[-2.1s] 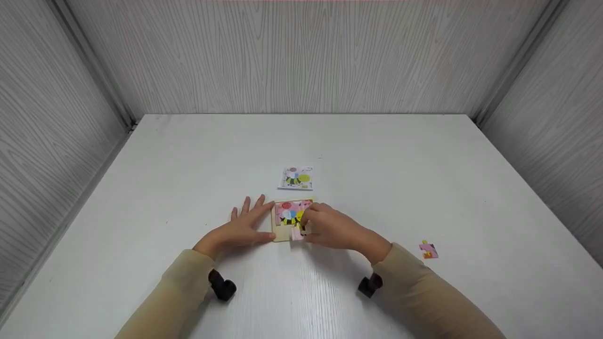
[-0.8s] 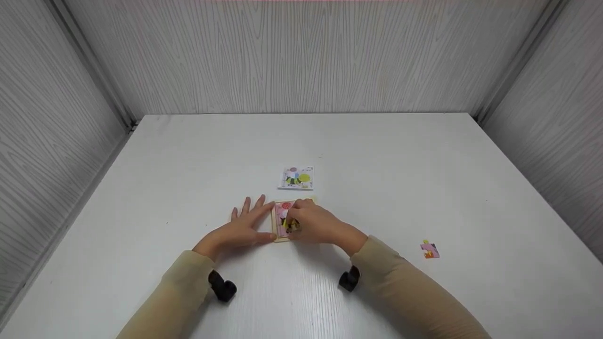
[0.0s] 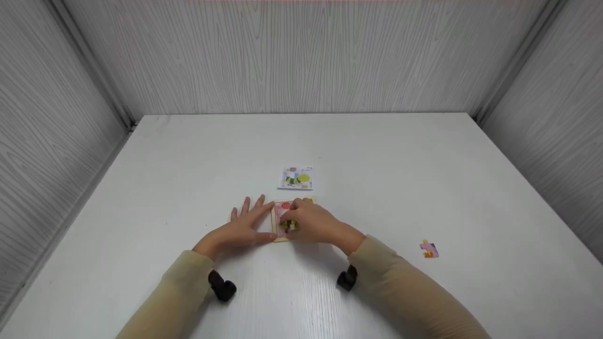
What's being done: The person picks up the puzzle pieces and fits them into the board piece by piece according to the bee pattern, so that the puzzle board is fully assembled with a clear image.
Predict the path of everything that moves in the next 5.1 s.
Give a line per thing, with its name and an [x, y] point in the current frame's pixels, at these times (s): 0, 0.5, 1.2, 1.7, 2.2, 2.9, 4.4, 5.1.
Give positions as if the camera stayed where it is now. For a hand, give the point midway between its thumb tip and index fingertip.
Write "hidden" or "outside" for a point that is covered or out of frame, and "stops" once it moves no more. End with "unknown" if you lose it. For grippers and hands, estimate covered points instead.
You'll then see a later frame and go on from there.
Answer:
right hand: [280, 227] [279, 227] [281, 227] [283, 226] [293, 220] [320, 215] [376, 254] [378, 255]

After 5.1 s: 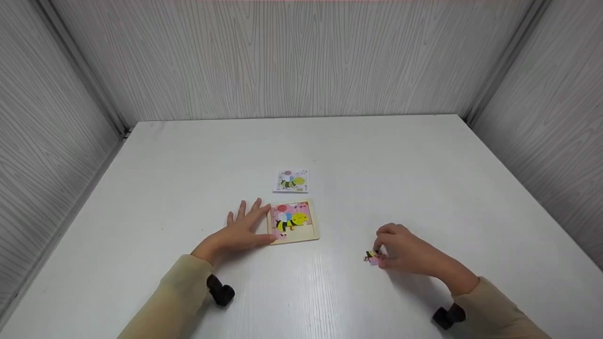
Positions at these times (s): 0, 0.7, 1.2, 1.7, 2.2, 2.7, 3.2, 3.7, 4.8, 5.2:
pink puzzle piece with bee stripes and legs: [373, 257] [370, 253] [356, 247] [342, 241] [326, 237] [308, 231] [296, 231] [293, 231] stops
right hand: [374, 255] [369, 250] [359, 244] [343, 239] [326, 234] [307, 227] [296, 225] [292, 227] stops

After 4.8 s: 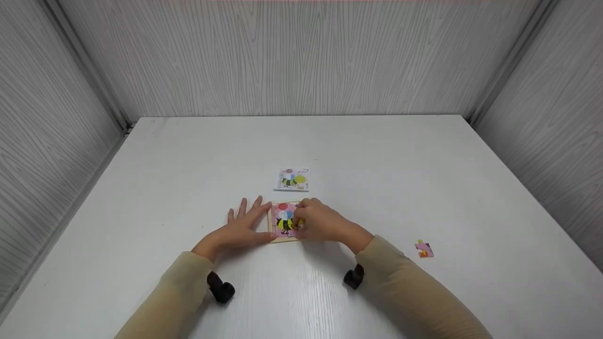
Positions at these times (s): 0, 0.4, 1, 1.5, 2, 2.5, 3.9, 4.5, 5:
right hand: [290, 226] [288, 226] [287, 227] [286, 226] [285, 227] [289, 234] [329, 231] [363, 233] [387, 232]

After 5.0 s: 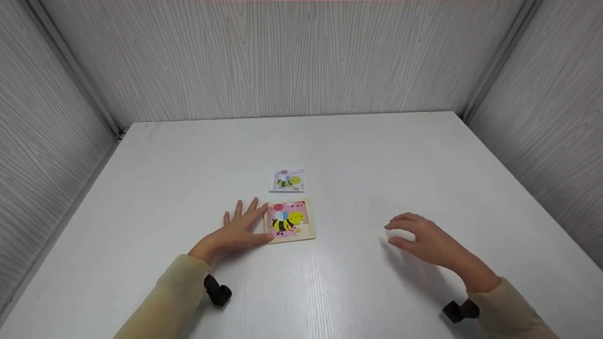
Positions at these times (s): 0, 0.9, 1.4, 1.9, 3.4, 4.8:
pink corner puzzle piece with orange patch: hidden [419, 246] [419, 246] [420, 246] [391, 232] [342, 220]
right hand: [383, 231] [418, 244] [417, 243] [418, 245] [391, 233] [342, 219]

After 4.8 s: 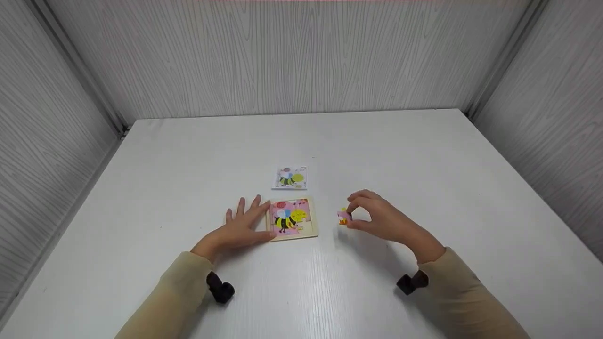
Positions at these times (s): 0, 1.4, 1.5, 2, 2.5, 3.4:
pink corner puzzle piece with orange patch: [345, 218] [305, 228] stops
right hand: [344, 218] [303, 224] stops

